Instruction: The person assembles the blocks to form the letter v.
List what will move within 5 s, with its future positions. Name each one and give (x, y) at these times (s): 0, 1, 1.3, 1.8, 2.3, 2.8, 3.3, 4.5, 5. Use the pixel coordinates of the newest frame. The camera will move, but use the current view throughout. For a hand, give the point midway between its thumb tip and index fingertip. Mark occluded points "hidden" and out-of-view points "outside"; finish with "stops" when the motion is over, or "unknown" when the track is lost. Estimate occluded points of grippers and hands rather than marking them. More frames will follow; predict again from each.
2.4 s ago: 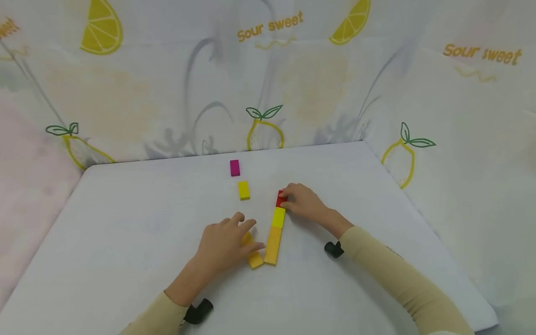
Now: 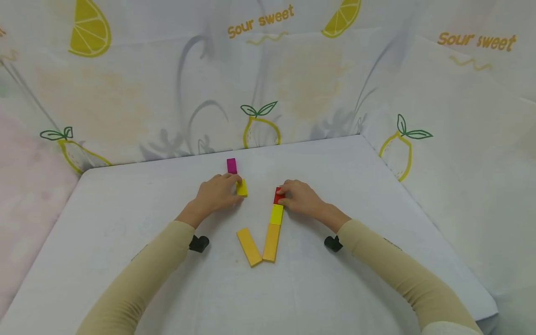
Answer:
small yellow block: (242, 188) (242, 188) (243, 188) (241, 189) (239, 190) (237, 194) (237, 198) (237, 215) (238, 218)
left hand: (236, 192) (237, 192) (238, 192) (237, 193) (234, 195) (231, 197) (231, 203) (231, 219) (233, 223)

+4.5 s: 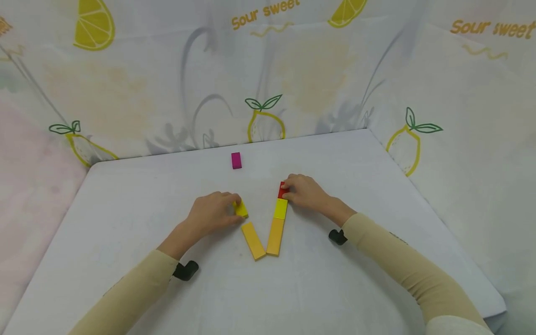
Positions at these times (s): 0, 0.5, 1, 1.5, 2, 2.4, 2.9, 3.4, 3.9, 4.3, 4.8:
left hand: (235, 214) (237, 217) (237, 217) (237, 218) (237, 219) (238, 220) (239, 221) (239, 221) (234, 203) (229, 191) (225, 176)

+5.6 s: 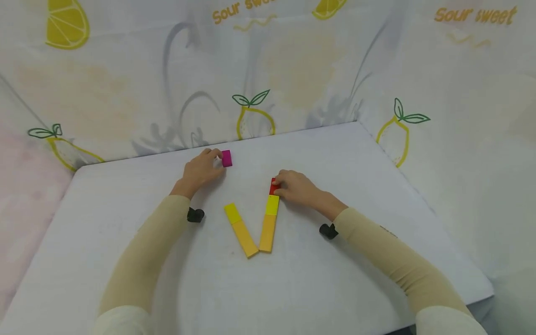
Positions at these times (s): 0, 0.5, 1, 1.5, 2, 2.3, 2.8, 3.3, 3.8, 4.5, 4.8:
magenta block: (226, 158) (227, 158) (226, 159) (226, 161) (220, 164) (219, 167) (224, 174) (224, 180) (224, 186) (223, 191) (223, 191)
left hand: (215, 164) (220, 161) (219, 162) (219, 163) (214, 168) (212, 171) (216, 179) (216, 185) (216, 191) (215, 196) (216, 197)

